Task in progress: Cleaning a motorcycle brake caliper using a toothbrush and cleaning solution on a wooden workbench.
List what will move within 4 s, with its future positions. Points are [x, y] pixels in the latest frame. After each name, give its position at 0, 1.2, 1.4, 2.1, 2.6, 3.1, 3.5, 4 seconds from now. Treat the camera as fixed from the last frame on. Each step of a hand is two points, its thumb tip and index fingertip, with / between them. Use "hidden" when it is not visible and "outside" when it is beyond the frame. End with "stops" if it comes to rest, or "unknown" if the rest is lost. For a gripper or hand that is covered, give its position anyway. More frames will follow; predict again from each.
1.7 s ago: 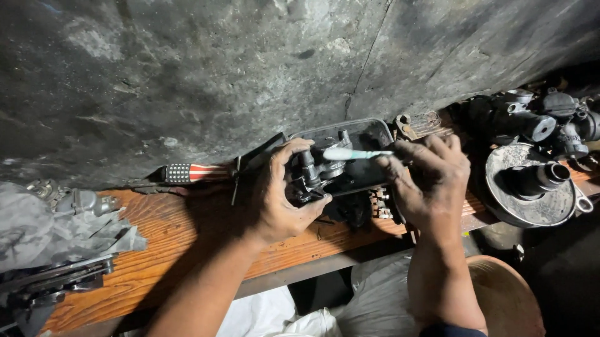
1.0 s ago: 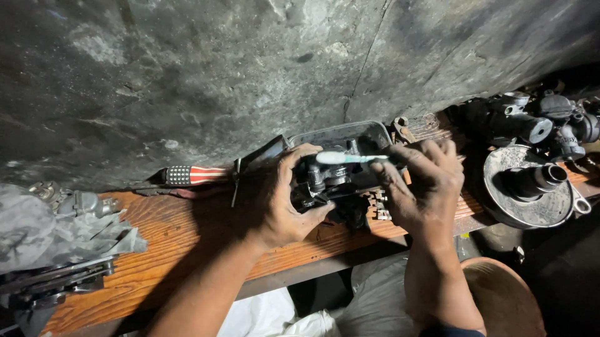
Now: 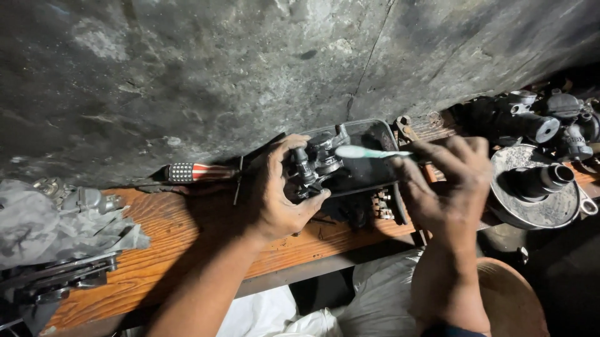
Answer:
black metal brake caliper: [316, 165] [319, 163] [319, 163] [315, 167] [316, 168] [313, 167] [310, 164] [303, 145]
white and green toothbrush: [382, 154] [398, 148] [394, 163] [381, 149] [377, 150] [375, 148] [378, 153] [439, 142]
left hand: [325, 192]/[302, 143] [324, 192]/[302, 145] [328, 188]/[304, 151] [328, 196]/[295, 147] [327, 198]/[295, 149] [324, 196]/[290, 148] [326, 196]/[292, 142] [288, 163]/[292, 119]
right hand: [397, 163]/[410, 140] [397, 155]/[419, 140] [391, 172]/[391, 162] [394, 157]/[401, 150] [385, 154]/[391, 148] [383, 154]/[388, 147] [387, 158]/[395, 150] [444, 149]/[452, 141]

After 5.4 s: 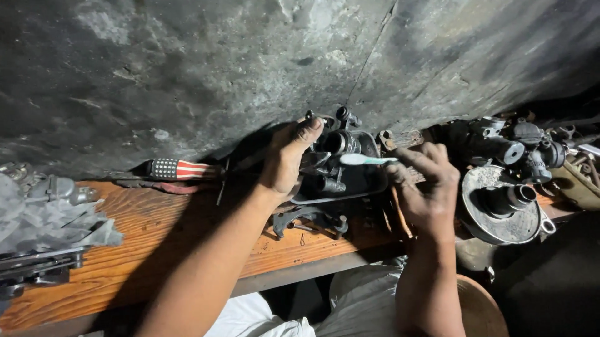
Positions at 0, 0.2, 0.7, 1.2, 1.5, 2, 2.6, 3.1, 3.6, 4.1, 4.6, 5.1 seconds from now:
black metal brake caliper: [330, 152] [331, 153] [333, 153] [335, 153] [339, 156] [339, 155] [334, 148] [335, 150] [327, 140] [318, 137] [322, 141] [334, 149]
white and green toothbrush: [382, 161] [369, 174] [371, 172] [375, 168] [377, 180] [374, 181] [387, 165] [392, 174] [392, 176] [387, 169] [388, 172] [375, 168]
left hand: [320, 119]/[324, 134] [319, 118]/[323, 133] [322, 119]/[327, 133] [318, 119]/[323, 132] [328, 125]/[334, 134] [328, 128]/[337, 129] [309, 123]/[317, 130] [312, 124]/[317, 137] [304, 115]/[311, 124] [286, 115]/[297, 115] [294, 118]/[300, 120] [312, 116]/[312, 134]
right hand: [389, 166]/[393, 156] [375, 174]/[374, 171] [380, 174]/[381, 168] [384, 172]/[389, 162] [386, 181]/[384, 177] [383, 182]/[382, 176] [396, 170]/[398, 160] [402, 175]/[402, 169] [403, 176]/[404, 170] [396, 176]/[403, 165] [390, 193]/[396, 174] [385, 173]/[390, 162]

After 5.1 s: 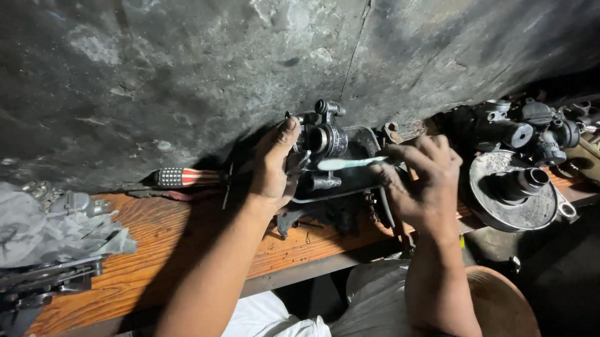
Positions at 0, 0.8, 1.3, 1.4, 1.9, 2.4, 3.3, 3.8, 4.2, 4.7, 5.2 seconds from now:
black metal brake caliper: [321, 146] [317, 146] [314, 144] [313, 142] [307, 141] [307, 141] [323, 151] [321, 158] [340, 172] stops
white and green toothbrush: [366, 162] [370, 168] [379, 158] [383, 155] [381, 157] [373, 166] [376, 159] [381, 158] [392, 144] [395, 151] [400, 133]
left hand: [296, 116]/[298, 134] [294, 109]/[315, 118] [284, 116]/[320, 120] [282, 112]/[318, 117] [274, 115]/[316, 113] [270, 114]/[318, 113] [302, 119]/[330, 122] [298, 128]/[313, 125] [313, 145]/[334, 142] [309, 143]/[320, 135] [323, 151]/[327, 140]
right hand: [376, 165]/[381, 154] [376, 169]/[382, 158] [384, 163]/[392, 154] [390, 160]/[398, 152] [387, 160]/[388, 155] [380, 169]/[383, 161] [383, 162]/[389, 153] [391, 161]/[395, 152] [402, 148]/[410, 140] [404, 153]/[415, 144] [411, 143]/[420, 134]

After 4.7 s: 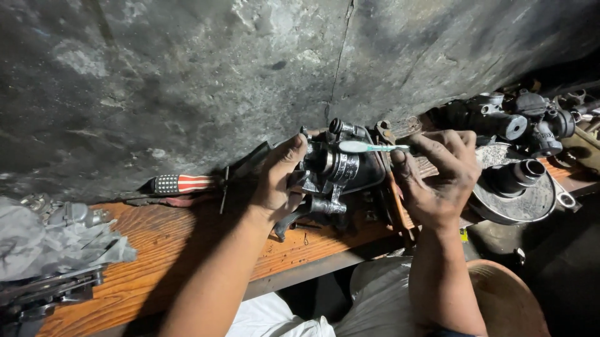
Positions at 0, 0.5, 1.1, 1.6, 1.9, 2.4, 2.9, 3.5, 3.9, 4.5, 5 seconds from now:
black metal brake caliper: [330, 169] [329, 172] [321, 156] [331, 162] [329, 159] [330, 157] [318, 150] [302, 139] [313, 142] [317, 147] [336, 157]
white and green toothbrush: [384, 148] [390, 129] [383, 155] [401, 140] [390, 147] [366, 140] [359, 144] [377, 137] [398, 129] [384, 145] [378, 164]
left hand: [300, 143]/[311, 134] [313, 151]/[317, 140] [344, 174]/[330, 133] [333, 175]/[331, 143] [330, 170]/[330, 140] [335, 160]/[327, 137] [327, 151]/[312, 130] [322, 143]/[286, 117] [336, 159]/[304, 125] [340, 166]/[309, 131] [353, 183]/[333, 138]
right hand: [393, 149]/[404, 140] [401, 138]/[410, 129] [383, 168]/[391, 155] [416, 147]/[428, 131] [403, 153]/[418, 138] [385, 149]/[392, 139] [380, 158]/[376, 143] [400, 156]/[396, 139] [416, 141]/[416, 132] [399, 150]/[403, 140] [396, 175]/[402, 150]

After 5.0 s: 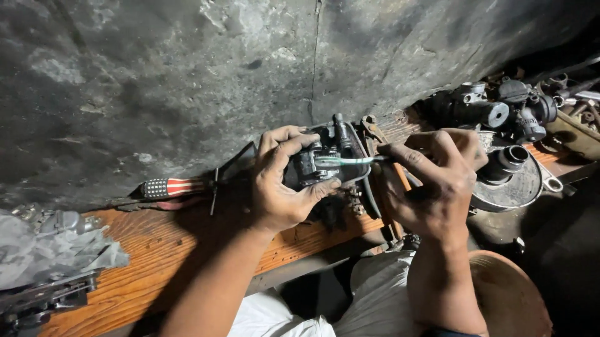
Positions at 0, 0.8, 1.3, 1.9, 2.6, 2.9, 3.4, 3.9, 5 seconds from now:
black metal brake caliper: [320, 157] [295, 143] [298, 144] [295, 143] [298, 145] [287, 140] [285, 139] [278, 137] [264, 138]
white and green toothbrush: [364, 161] [381, 141] [360, 147] [356, 159] [344, 160] [335, 159] [357, 149] [354, 145] [357, 142]
left hand: [339, 182]/[315, 138] [299, 157]/[275, 122] [285, 156]/[275, 130] [294, 156]/[269, 124] [292, 165]/[261, 124] [288, 158]/[249, 123] [280, 153]/[251, 121] [270, 148]/[238, 116] [248, 152]/[238, 134]
right hand: [383, 171]/[387, 146] [393, 144]/[396, 130] [373, 150]/[375, 141] [366, 175]/[364, 162] [365, 164]/[365, 155] [352, 164]/[353, 157] [372, 156]/[374, 147] [365, 152]/[368, 140] [370, 153]/[381, 132]

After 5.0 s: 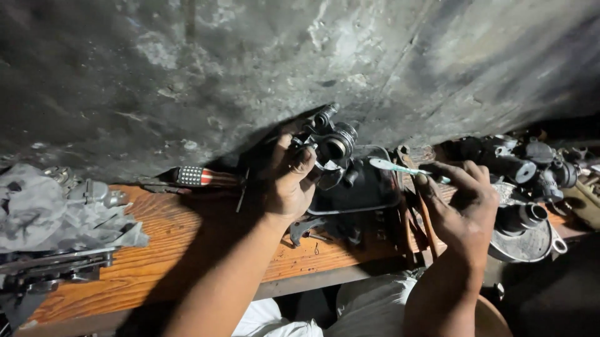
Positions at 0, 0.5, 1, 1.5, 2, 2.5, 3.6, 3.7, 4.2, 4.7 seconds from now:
white and green toothbrush: [408, 170] [397, 177] [388, 173] [410, 161] [406, 162] [404, 160] [404, 160] [411, 159] [408, 166] [398, 175]
left hand: [310, 158]/[303, 140] [310, 159]/[310, 138] [323, 154]/[312, 130] [334, 152]/[318, 124] [319, 154]/[312, 115] [307, 160]/[298, 121] [301, 149]/[305, 128] [306, 145]/[312, 123] [296, 146]/[309, 133] [289, 131]/[311, 118]
right hand: [420, 183]/[433, 167] [408, 186]/[419, 169] [396, 185]/[406, 163] [422, 169]/[431, 159] [419, 169]/[429, 159] [417, 169]/[430, 152] [419, 167]/[428, 157] [424, 164]/[431, 156] [421, 172]/[428, 162] [412, 179]/[419, 167]

